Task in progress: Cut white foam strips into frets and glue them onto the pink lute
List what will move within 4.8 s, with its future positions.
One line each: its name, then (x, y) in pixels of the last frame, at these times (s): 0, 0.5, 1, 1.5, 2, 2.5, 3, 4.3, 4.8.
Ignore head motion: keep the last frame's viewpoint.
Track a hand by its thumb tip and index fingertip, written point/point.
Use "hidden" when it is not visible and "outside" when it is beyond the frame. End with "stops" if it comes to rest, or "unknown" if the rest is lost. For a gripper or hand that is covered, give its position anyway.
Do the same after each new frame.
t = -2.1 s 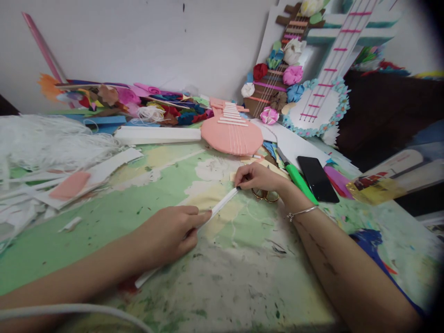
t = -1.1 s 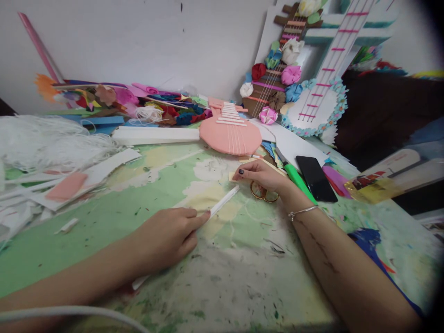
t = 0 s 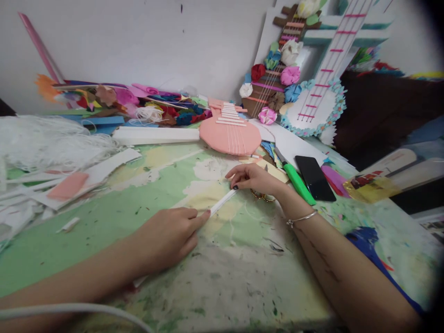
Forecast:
long white foam strip: (211, 212) (211, 211) (211, 211) (215, 208) (214, 210) (215, 209) (214, 210) (204, 242) (202, 241)
blue hot glue gun: (370, 250) (370, 250) (370, 250) (370, 250) (370, 250) (370, 250) (370, 250) (378, 255) (415, 287)
right hand: (234, 189)/(228, 180) (236, 191)/(229, 180) (239, 192)/(229, 180) (240, 185)/(228, 174) (241, 192)/(224, 184) (243, 193)/(221, 186) (235, 199)/(219, 190) (376, 263)/(378, 255) (404, 298)/(408, 280)

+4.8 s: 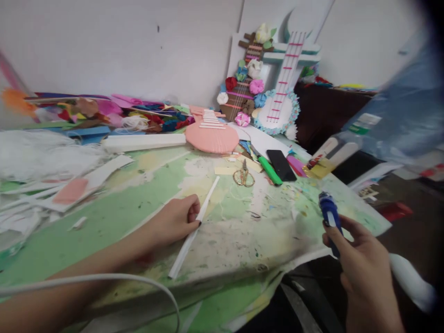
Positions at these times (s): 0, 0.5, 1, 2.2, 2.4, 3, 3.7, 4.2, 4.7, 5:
long white foam strip: (200, 217) (200, 216) (203, 202) (212, 216) stops
blue hot glue gun: (330, 215) outside (244, 188) (230, 191) (239, 191) (245, 201) (242, 203) (244, 207) (245, 213) (246, 217)
left hand: (194, 222)/(196, 217) (195, 220)/(195, 216) (205, 210)/(198, 209) (210, 220)/(212, 214) (213, 223)/(215, 222) (214, 233)/(215, 227) (216, 235)/(218, 226) (216, 246)/(212, 229) stops
right hand: (325, 222)/(332, 216) (418, 289)/(402, 287) (222, 203)/(231, 200) (220, 209)/(222, 201) (228, 205)/(231, 201) (239, 210)/(238, 206) (237, 213)/(235, 209) (238, 218)/(234, 213) (241, 226)/(238, 223) (241, 230)/(239, 228)

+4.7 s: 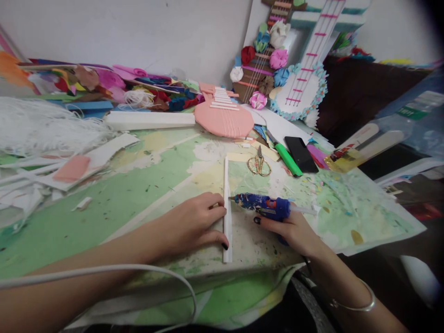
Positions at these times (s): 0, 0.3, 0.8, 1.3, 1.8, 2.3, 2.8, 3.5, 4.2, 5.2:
blue hot glue gun: (266, 206) (266, 211) (263, 198) (261, 195) (265, 206) (267, 212) (269, 220) (268, 214) (271, 216) (274, 232)
right hand: (259, 220)/(255, 216) (260, 224)/(256, 221) (256, 210)/(254, 209) (254, 206)/(250, 202) (259, 220)/(253, 215) (261, 224)/(257, 223) (264, 233)/(261, 231) (262, 228)/(258, 225) (265, 231)/(262, 230) (272, 248)/(268, 233)

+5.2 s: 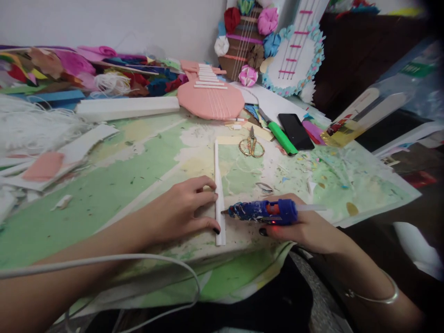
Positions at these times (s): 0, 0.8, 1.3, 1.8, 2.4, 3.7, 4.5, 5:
blue hot glue gun: (267, 212) (271, 221) (271, 222) (281, 227) (319, 211) (321, 208) (322, 210) (292, 225)
left hand: (219, 225)/(217, 206) (218, 227)/(217, 205) (218, 227)/(217, 206) (218, 227)/(219, 207) (219, 230)/(225, 204) (219, 223)/(227, 176) (218, 214)/(227, 179) (223, 239)/(232, 181)
right hand: (265, 227)/(261, 213) (267, 239)/(260, 224) (270, 241)/(262, 223) (280, 246)/(271, 219) (305, 229)/(302, 219) (306, 228)/(302, 215) (307, 228)/(303, 218) (281, 241)/(280, 234)

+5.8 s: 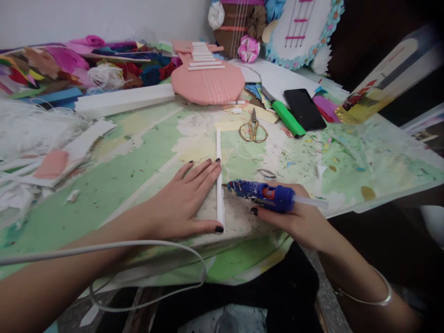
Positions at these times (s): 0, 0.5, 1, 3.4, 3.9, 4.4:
blue hot glue gun: (264, 195) (266, 204) hidden hidden (435, 175) hidden
right hand: (258, 210)/(259, 206) (262, 218)/(264, 219) unknown

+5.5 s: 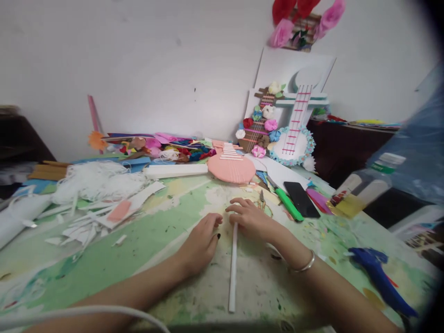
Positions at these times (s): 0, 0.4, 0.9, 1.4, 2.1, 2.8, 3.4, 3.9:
long white foam strip: (234, 261) (234, 232) (227, 198) (225, 189) (197, 201) (207, 195) (206, 196) (212, 195)
left hand: (216, 234)/(223, 224) (222, 247)/(244, 232) unknown
right hand: (238, 222)/(231, 225) (247, 218)/(241, 221) (257, 202)/(252, 201) (255, 197)/(250, 195) (234, 207)/(229, 208) (236, 210)/(233, 210) (238, 209)/(234, 209) (243, 207)/(238, 207)

